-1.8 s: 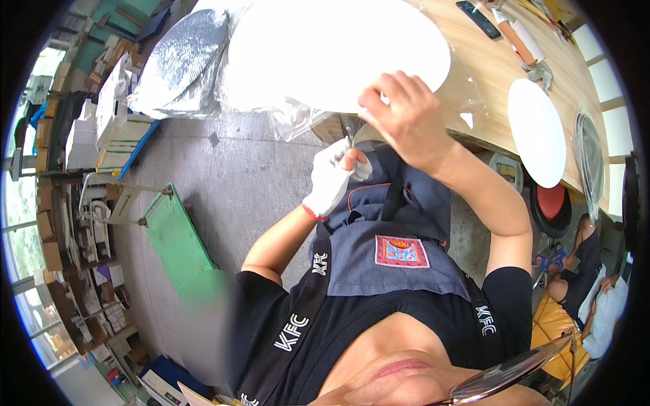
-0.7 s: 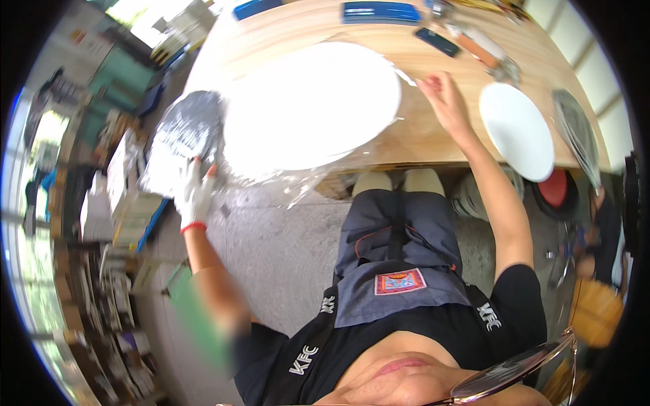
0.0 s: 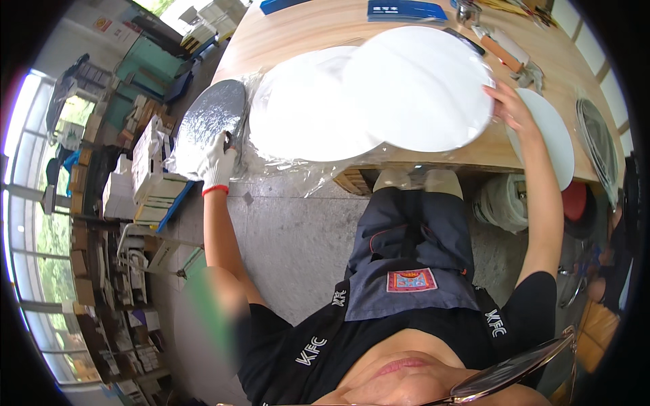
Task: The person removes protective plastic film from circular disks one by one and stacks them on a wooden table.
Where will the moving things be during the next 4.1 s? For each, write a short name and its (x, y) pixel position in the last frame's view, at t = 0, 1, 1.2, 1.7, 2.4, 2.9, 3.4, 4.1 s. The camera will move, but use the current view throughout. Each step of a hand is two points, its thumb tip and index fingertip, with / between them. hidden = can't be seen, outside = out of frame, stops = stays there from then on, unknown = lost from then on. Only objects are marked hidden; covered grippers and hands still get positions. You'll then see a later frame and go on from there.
white disk in a clear plastic sleeve: (418, 89) (484, 119) stops
plastic bag of black disks: (211, 118) (212, 124) (216, 122) (222, 118) (218, 51) (332, 98) (348, 108) (350, 109)
left hand: (232, 147)/(224, 131) (238, 137)/(223, 129) (194, 156)/(180, 161) (173, 159)/(171, 159) (140, 6)/(144, 13) (263, 156)/(260, 150) (336, 118)/(352, 102) (382, 103)/(388, 82)
right hand: (486, 86)/(482, 79) (529, 136)/(531, 119) (512, 148)/(512, 128) (485, 176)/(483, 164) (403, 151)/(386, 143) (410, 106)/(405, 97) (424, 99)/(427, 96) (452, 130)/(458, 126)

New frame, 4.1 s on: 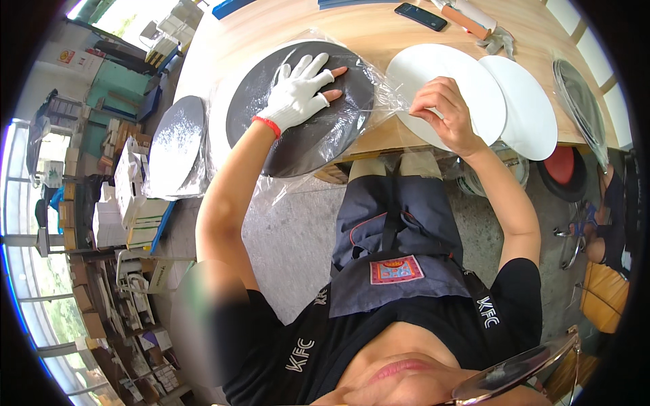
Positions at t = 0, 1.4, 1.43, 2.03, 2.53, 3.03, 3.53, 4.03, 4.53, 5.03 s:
left hand: (337, 95)/(340, 72) (336, 88)/(343, 62) (330, 95)/(339, 69) (307, 121)/(314, 92) (309, 122)/(315, 93) (308, 131)/(312, 100) (315, 169)/(320, 142) (306, 165)/(313, 149) stops
right hand: (411, 113)/(417, 108) (299, 173)/(297, 149) (299, 173)/(298, 153) (295, 187)/(279, 152) (288, 206)/(284, 204) (343, 186)/(334, 167) (356, 162)/(356, 152) (345, 152)/(339, 131) (345, 139)/(337, 134) (336, 144)/(336, 133)

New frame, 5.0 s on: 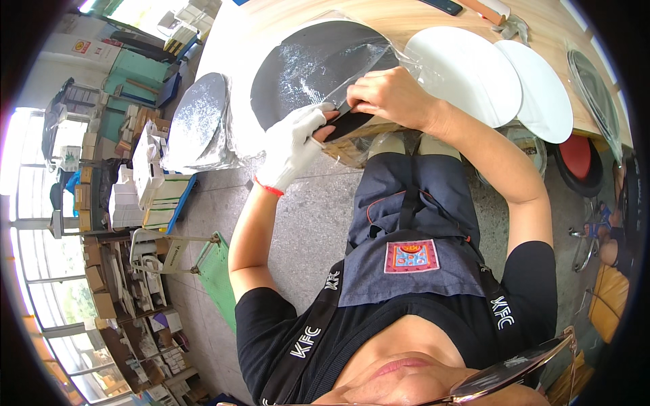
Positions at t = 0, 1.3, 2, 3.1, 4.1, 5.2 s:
left hand: (329, 131)/(332, 112) (323, 125)/(333, 108) (322, 127)/(337, 109) (314, 120)/(330, 97) (308, 123)/(328, 101) (310, 128)/(333, 109)
right hand: (355, 111)/(355, 101) (359, 110)/(351, 101) (361, 115)/(354, 106) (360, 123)/(353, 112) (362, 125)/(362, 113) (365, 118)/(361, 108)

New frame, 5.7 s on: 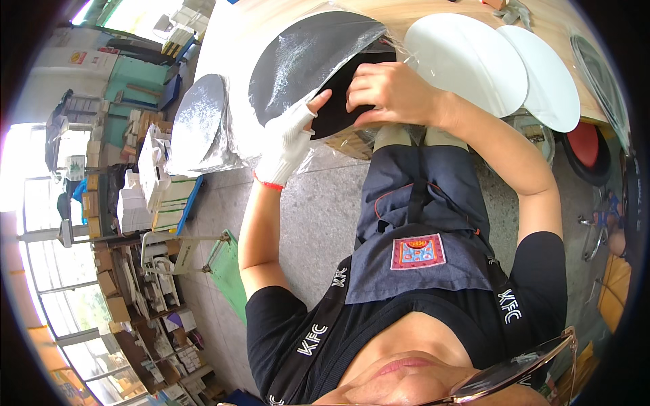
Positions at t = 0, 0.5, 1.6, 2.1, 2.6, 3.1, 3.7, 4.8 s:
single black disk: hidden hidden hidden (322, 80) (351, 109) (348, 101) (476, 120) (553, 95)
left hand: (310, 118)/(327, 95) (310, 124)/(333, 104) (317, 126)/(318, 97) (405, 196)/(413, 178) (363, 111)/(372, 100) (362, 114)/(383, 101) (374, 126)/(417, 125) (500, 86)/(484, 43)
right hand: (361, 123)/(358, 106) (359, 106)/(361, 97) (357, 98)/(345, 95) (364, 100)/(354, 97) (383, 153)/(375, 149) (415, 118)/(402, 148) (558, 174)/(545, 152) (601, 151)/(599, 135)

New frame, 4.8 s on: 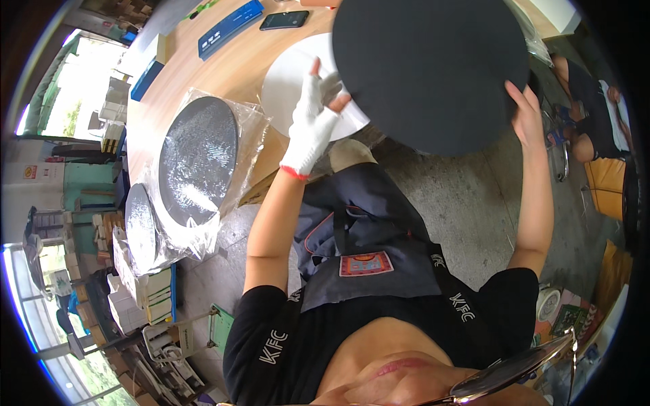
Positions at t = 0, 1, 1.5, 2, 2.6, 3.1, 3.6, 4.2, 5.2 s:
white disk in a clear plastic sleeve: (313, 86) (325, 87) (324, 86) (323, 86) (327, 82) (323, 85) (324, 81) hidden hidden
single black disk: (430, 61) (443, 200) (407, 174) (396, 152) (391, 147) (388, 149) (330, 98) (321, 97) (327, 103)
left hand: (348, 97)/(319, 62) (315, 144)/(310, 143) (314, 143)/(309, 142) (312, 153)/(314, 147) (353, 161)/(365, 149) (384, 148)/(400, 140) (362, 147)/(363, 144) (310, 195)/(309, 172) (308, 193)/(307, 190)
right hand: (508, 85)/(500, 69) (521, 180)/(508, 167) (484, 169)/(475, 162) (457, 171)/(454, 155) (457, 171)/(458, 157) (444, 174)/(444, 161) (377, 135)/(376, 126) (374, 145)/(364, 107) (420, 123)/(420, 117)

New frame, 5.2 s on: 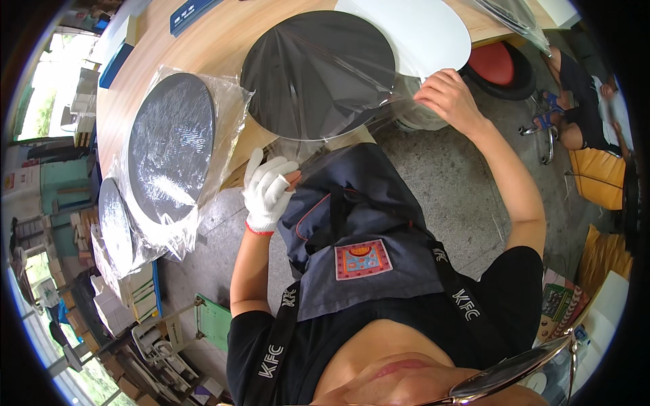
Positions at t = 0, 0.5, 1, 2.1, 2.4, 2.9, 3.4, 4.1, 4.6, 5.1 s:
single black disk: (318, 75) (312, 81) (306, 88) (307, 92) (307, 92) (310, 92) (310, 104) outside (514, 0) outside
left hand: (296, 177)/(295, 174) (255, 154)/(282, 152) (297, 169)/(301, 159) (281, 172)/(279, 182) (276, 174)/(269, 170) (283, 167)/(279, 157) (283, 176)/(286, 173) (350, 193)/(351, 173) (349, 175)/(355, 165) (294, 200)/(305, 172)
right hand: (421, 101)/(422, 95) (395, 92)/(386, 77) (347, 145)/(319, 127) (396, 92)/(401, 85) (419, 77)/(423, 68) (344, 129)/(344, 128) (430, 91)/(403, 88) (520, 14)/outside (525, 18)/(517, 18) (455, 48)/(457, 54)

